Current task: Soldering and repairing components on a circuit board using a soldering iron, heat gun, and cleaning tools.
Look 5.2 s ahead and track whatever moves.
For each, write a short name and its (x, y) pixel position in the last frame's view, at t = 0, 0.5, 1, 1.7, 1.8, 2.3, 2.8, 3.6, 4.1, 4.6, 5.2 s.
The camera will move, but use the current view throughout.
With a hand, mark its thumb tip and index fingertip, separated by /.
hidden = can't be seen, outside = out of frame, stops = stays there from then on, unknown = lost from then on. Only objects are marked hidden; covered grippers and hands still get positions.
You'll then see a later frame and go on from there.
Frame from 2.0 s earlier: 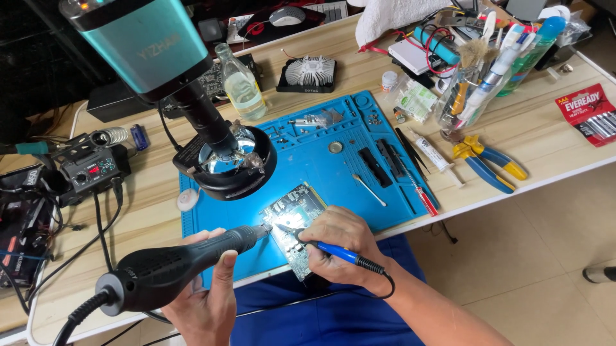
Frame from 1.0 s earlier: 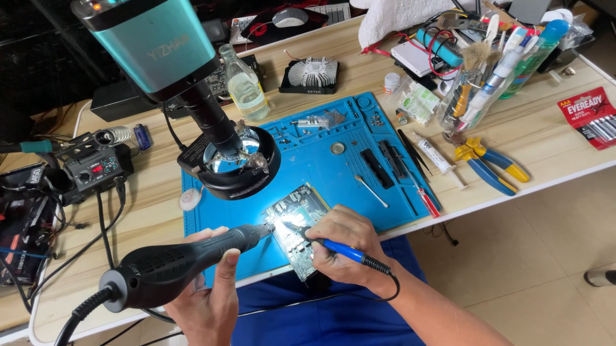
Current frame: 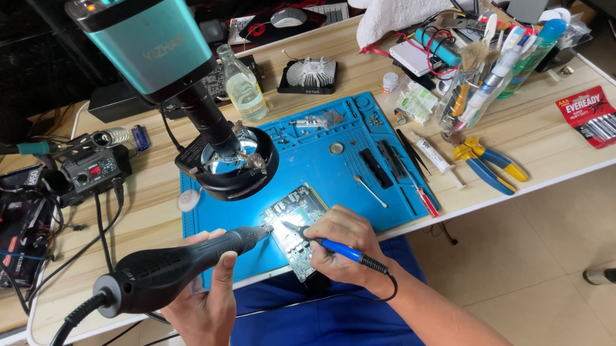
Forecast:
black hot air gun: (177, 268) (170, 271) (168, 270) (163, 271) (164, 272) (157, 281) (131, 304) (110, 311) (103, 317) (107, 316) (51, 340)
blue soldering iron: (324, 242) (322, 245) (322, 244) (323, 240) (324, 241) (352, 251) (350, 263) (323, 278) (327, 217) (333, 225) (282, 283)
green graphics card circuit board: (300, 228) (300, 228) (300, 228) (300, 228) (300, 228) (304, 229) (301, 227) (284, 232) stops
left hand: (232, 252)/(210, 236) (226, 252)/(208, 238) (226, 253)/(206, 237) (215, 256)/(198, 240) (213, 258)/(194, 242) (206, 265)/(191, 249) (192, 274)/(179, 254) (174, 278)/(160, 260) (168, 280)/(152, 262) (172, 280)/(156, 262) (129, 296)/(105, 281)
right hand: (318, 237)/(307, 235) (315, 238)/(303, 238) (316, 238)/(304, 237) (311, 238)/(305, 234) (310, 239)/(305, 234) (343, 260)/(335, 242) (332, 270)/(332, 257) (296, 289)/(308, 255) (312, 287)/(317, 194) (301, 273)/(327, 213) (271, 296)/(266, 271)

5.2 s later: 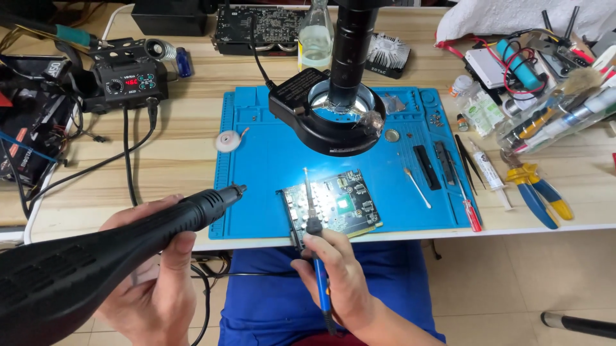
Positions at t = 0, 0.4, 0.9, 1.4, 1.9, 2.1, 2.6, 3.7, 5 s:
black hot air gun: (101, 255) (104, 259) (120, 251) (113, 255) (128, 261) (132, 261) (124, 264) (144, 263) (170, 275)
blue soldering iron: (318, 255) (383, 182) (366, 187) (370, 195) (382, 205) (452, 218) (374, 157) (347, 131) (336, 136)
green graphics card circuit board: (329, 208) (327, 207) (328, 208) (332, 210) (329, 192) (330, 187) (328, 189) (322, 186) (309, 179)
left hand: (190, 229)/(161, 206) (188, 231)/(165, 210) (200, 226)/(174, 207) (198, 227)/(170, 207) (210, 234)/(178, 210) (211, 237)/(182, 210) (171, 251)/(130, 227) (194, 250)/(160, 218) (217, 269)/(191, 235)
right hand: (298, 265)/(308, 239) (358, 249)/(368, 164) (358, 247)/(349, 165) (359, 250)/(362, 174) (324, 244)/(396, 177) (411, 246)/(445, 201) (380, 145)/(373, 146) (322, 159)/(314, 151) (324, 135)/(321, 116)

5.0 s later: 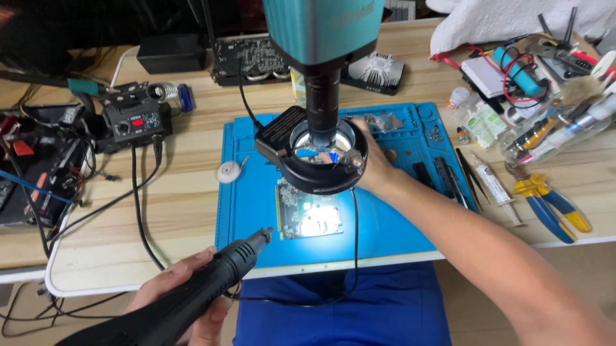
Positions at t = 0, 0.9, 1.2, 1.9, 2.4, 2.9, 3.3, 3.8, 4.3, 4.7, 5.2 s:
black hot air gun: (168, 309) (191, 282) (191, 283) (190, 282) (171, 316) (226, 279) (235, 263) (200, 281) (219, 270) (210, 278) (183, 301)
blue soldering iron: (332, 157) (323, 160) (324, 159) (325, 157) (404, 225) (403, 242) (403, 242) (419, 246) (426, 254) (423, 256) (417, 258)
left hand: (215, 301)/(188, 269) (179, 261)/(213, 244) (179, 262)/(213, 245) (176, 258)/(208, 245) (244, 291)/(216, 261) (281, 264)/(262, 231) (289, 255)/(272, 225) (277, 262)/(257, 231) (264, 258)/(226, 241) (261, 267)/(223, 244) (239, 280)/(203, 254)
right hand: (319, 157)/(317, 138) (319, 153)/(314, 149) (315, 156)/(308, 151) (321, 157)/(313, 149) (389, 228)/(377, 200) (396, 243)/(385, 227) (396, 245)/(387, 230) (415, 246)/(405, 228) (420, 255)/(410, 238) (416, 259)/(409, 241) (412, 258)/(405, 240)

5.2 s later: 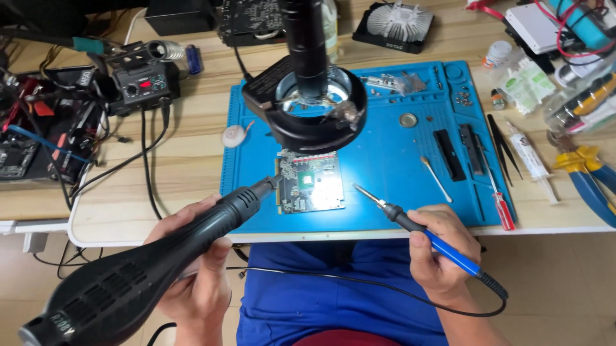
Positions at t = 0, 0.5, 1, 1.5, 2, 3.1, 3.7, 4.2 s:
black hot air gun: (164, 258) (129, 276) (98, 276) (32, 169) (70, 109) (87, 98) (110, 99) (108, 98)
blue soldering iron: (424, 234) (410, 238) (408, 241) (412, 229) (431, 225) (405, 234) (411, 238) (411, 246)
left hand: (223, 242)/(188, 214) (203, 251)/(168, 223) (169, 244)/(138, 220) (33, 160)/(28, 150) (64, 97)/(65, 97) (41, 107)/(92, 98) (104, 136)/(125, 112) (112, 147)/(117, 132)
right hand: (417, 233)/(412, 214) (403, 230)/(395, 226) (397, 231)/(392, 228) (405, 231)/(400, 219) (426, 230)/(430, 219) (396, 233)/(399, 224) (399, 235)/(399, 226) (398, 245)/(399, 233)

